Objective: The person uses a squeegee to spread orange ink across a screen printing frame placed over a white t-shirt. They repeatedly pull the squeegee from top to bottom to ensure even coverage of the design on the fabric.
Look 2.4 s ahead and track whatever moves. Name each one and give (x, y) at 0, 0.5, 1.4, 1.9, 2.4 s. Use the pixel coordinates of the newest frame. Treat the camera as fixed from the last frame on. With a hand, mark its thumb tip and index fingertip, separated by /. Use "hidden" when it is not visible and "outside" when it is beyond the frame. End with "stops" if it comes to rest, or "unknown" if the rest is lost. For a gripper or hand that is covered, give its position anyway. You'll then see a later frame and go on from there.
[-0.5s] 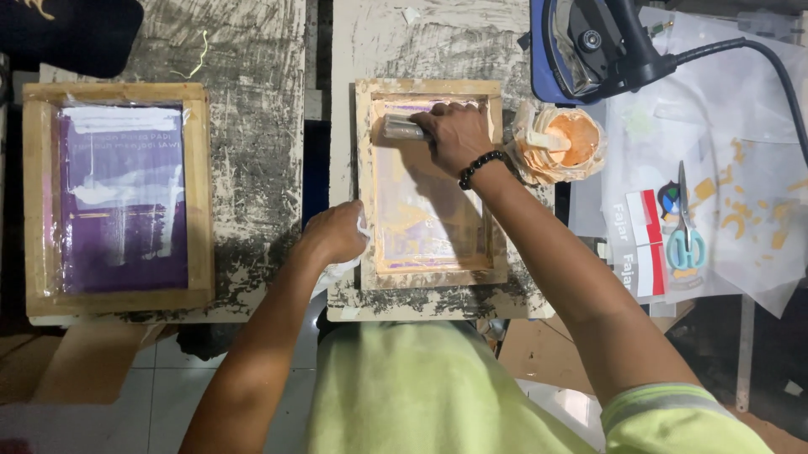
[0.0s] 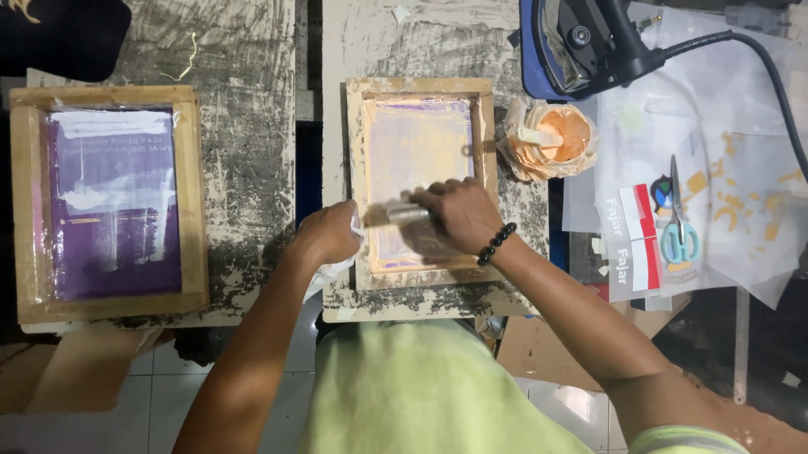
small metal squeegee: (420, 211) (416, 193) (430, 219) (422, 200) (409, 136)
right hand: (430, 210)/(418, 205) (424, 196)/(424, 196) (443, 227)/(444, 224) (432, 200)/(421, 194) (423, 143)/(420, 145)

